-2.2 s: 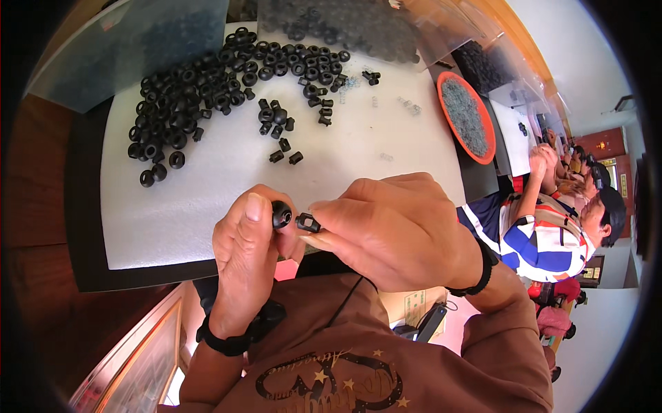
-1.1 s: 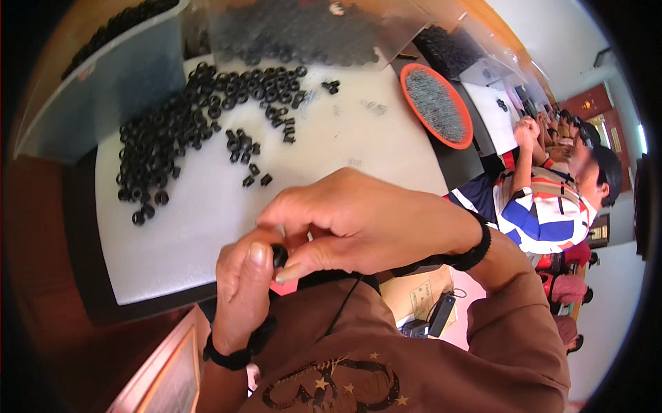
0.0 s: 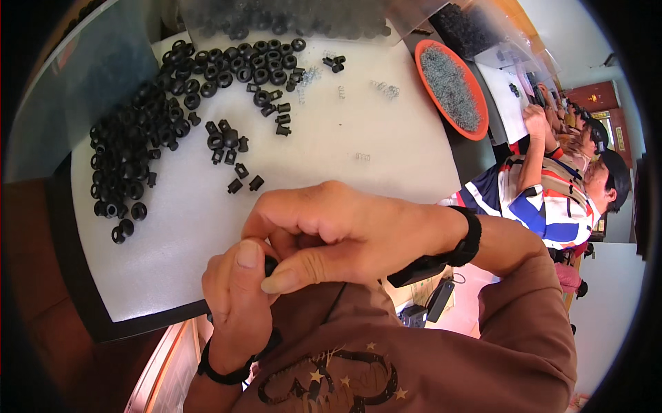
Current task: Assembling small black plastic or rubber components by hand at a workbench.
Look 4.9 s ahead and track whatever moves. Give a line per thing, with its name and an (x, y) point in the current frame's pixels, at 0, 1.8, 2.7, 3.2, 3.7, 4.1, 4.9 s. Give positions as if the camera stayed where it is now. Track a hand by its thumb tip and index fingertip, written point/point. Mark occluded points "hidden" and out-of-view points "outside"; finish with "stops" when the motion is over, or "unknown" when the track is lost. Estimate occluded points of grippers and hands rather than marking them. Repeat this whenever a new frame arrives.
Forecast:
black round plastic shell: (231, 138) (231, 138) (231, 138) (238, 136) (246, 134) (255, 132) (261, 229)
left hand: (243, 242)/(273, 274) (257, 245)/(267, 280) (261, 257)/(267, 288) (270, 254)/(278, 282) (274, 253)/(285, 274) (315, 357)/(316, 347) (203, 310)/(227, 292)
right hand: (271, 294)/(258, 257) outside (309, 133)/(294, 118) (257, 131)/(251, 122) (258, 130)/(260, 119) (275, 141)/(282, 123) (281, 230)/(284, 203)

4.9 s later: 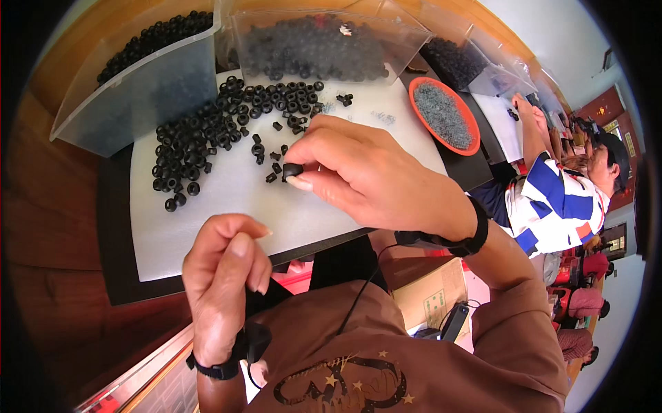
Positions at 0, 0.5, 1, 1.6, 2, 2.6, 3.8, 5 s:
black round plastic shell: (293, 170) (293, 209) (291, 218) (281, 217) (287, 232) (285, 198) (266, 197) (278, 207)
small metal coil spring: (368, 163) (368, 163) (368, 163) (368, 163) (368, 163) hidden hidden (292, 211)
left hand: (240, 233)/(259, 230) (267, 195)/(295, 215) (276, 215)/(293, 207) (259, 216)/(292, 210) (261, 220)/(290, 215) (267, 183)/(289, 192) (243, 190)/(276, 183) (261, 197)/(285, 204)
right hand: (305, 183)/(308, 164) (312, 222)/(301, 200) (307, 228)/(283, 203) (316, 210)/(293, 182) (303, 243)/(281, 207) (372, 166)/(370, 158) (284, 190)/(275, 189) (301, 157)/(297, 149)

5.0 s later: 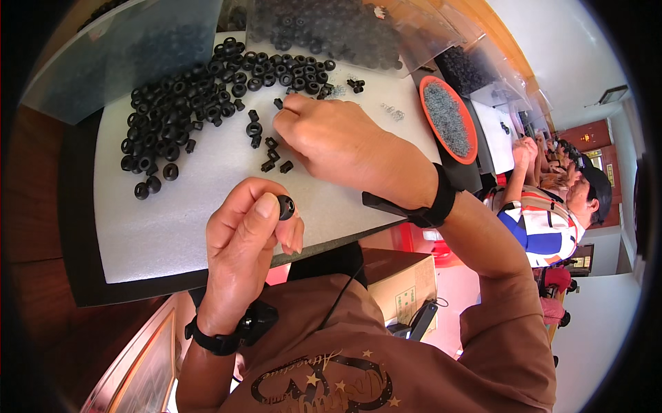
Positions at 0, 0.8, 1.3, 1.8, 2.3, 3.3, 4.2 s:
black round plastic shell: (283, 208) (278, 205) (275, 202) (278, 205) (282, 212) (282, 216) (298, 221)
small metal coil spring: (288, 206) (279, 201) (274, 198) (276, 201) (282, 210) hidden hidden
small black plastic plunger: (271, 142) (271, 142) (288, 163) (314, 194) (307, 216) (305, 218) (315, 230)
left hand: (263, 193)/(289, 202) (256, 191)/(285, 203) (250, 187)/(283, 195) (253, 188)/(285, 200) (261, 190)/(289, 209) (259, 192)/(294, 211) (278, 199)/(300, 217)
right hand: (301, 144)/(298, 133) (301, 152)/(293, 137) (303, 162)/(300, 150) (329, 205)/(319, 191) (322, 222)/(314, 211) (322, 223)/(313, 213) (326, 240)/(328, 224)

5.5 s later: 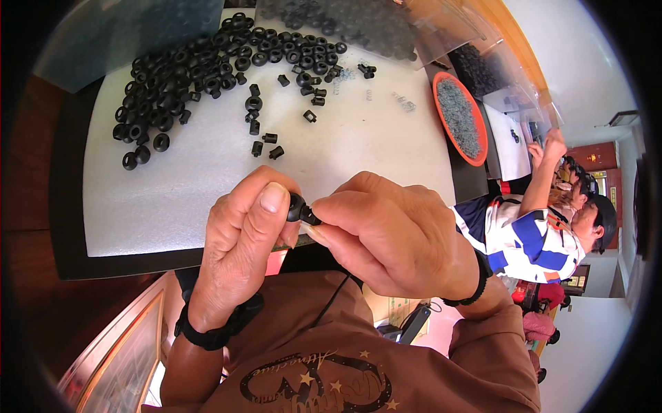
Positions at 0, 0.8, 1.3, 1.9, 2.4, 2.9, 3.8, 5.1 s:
black round plastic shell: (295, 208) (296, 222) (290, 223) (287, 225) (293, 223) (298, 221) (299, 233) (285, 218)
small black plastic plunger: (310, 217) (310, 233) (303, 234) (302, 235) (309, 233) (311, 233) hidden hidden
left hand: (275, 180)/(299, 207) (278, 200)/(299, 219) (274, 200)/(297, 219) (266, 205)/(290, 224) (278, 202)/(297, 221) (282, 198)/(298, 220) (287, 194)/(294, 236) (266, 179)/(286, 227)
right hand: (337, 235)/(333, 207) (316, 242)/(322, 228) (308, 252)/(315, 221) (314, 246)/(317, 226) (324, 247)/(327, 229) (334, 243)/(335, 224) (313, 244)/(315, 221) (287, 234)/(296, 211)

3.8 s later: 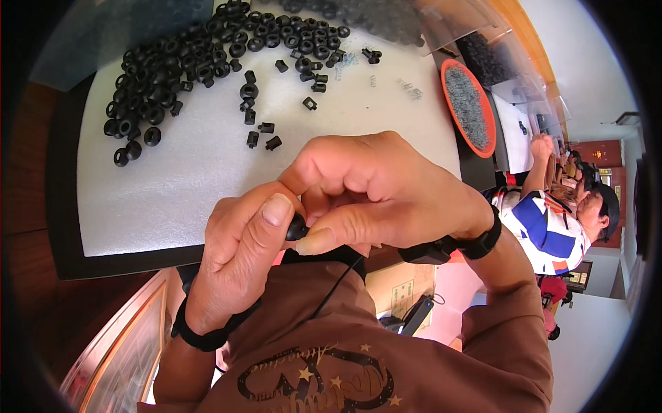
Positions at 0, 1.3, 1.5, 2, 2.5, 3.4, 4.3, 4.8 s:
black round plastic shell: (295, 227) (280, 211) (281, 211) (275, 193) (268, 189) (254, 181) stops
small black plastic plunger: hidden hidden hidden (289, 202) (288, 193) (311, 187) (300, 197) (298, 202)
left hand: (281, 186)/(291, 230) (259, 170)/(282, 220) (261, 169)/(280, 218) (246, 162)/(281, 198) (235, 156)/(276, 198) (221, 148)/(264, 194) stops
right hand: (309, 240)/(312, 215) (282, 229)/(292, 204) (288, 228)/(298, 203) (291, 224)/(283, 185) (302, 210)/(294, 186) (315, 199)/(304, 180) (312, 214)/(299, 196) (313, 210)/(300, 201)

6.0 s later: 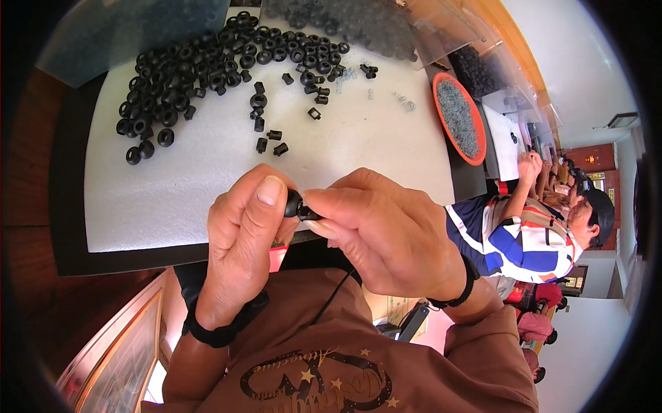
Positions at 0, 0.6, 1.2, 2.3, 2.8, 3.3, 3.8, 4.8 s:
black round plastic shell: (292, 203) (298, 208) (303, 211) (300, 232) (288, 206) (380, 163) hidden hidden
small black plastic plunger: (308, 214) (314, 222) (317, 220) hidden hidden (398, 167) hidden hidden
black round plastic shell: hidden hidden hidden (308, 76) (308, 76) (308, 76) (308, 76) (305, 89)
left hand: (271, 174)/(292, 210) (278, 182)/(296, 210) (287, 187)/(300, 211) (289, 197)/(297, 227) (272, 179)/(289, 214) (261, 193)/(288, 227) (301, 198)/(297, 232) (307, 204)/(299, 230)
right hand: (321, 228)/(316, 197) (325, 240)/(328, 211) (334, 235)/(336, 210) (309, 248)/(286, 209) (287, 218)/(281, 193) (370, 185)/(370, 139) outside (323, 94)/(322, 90)

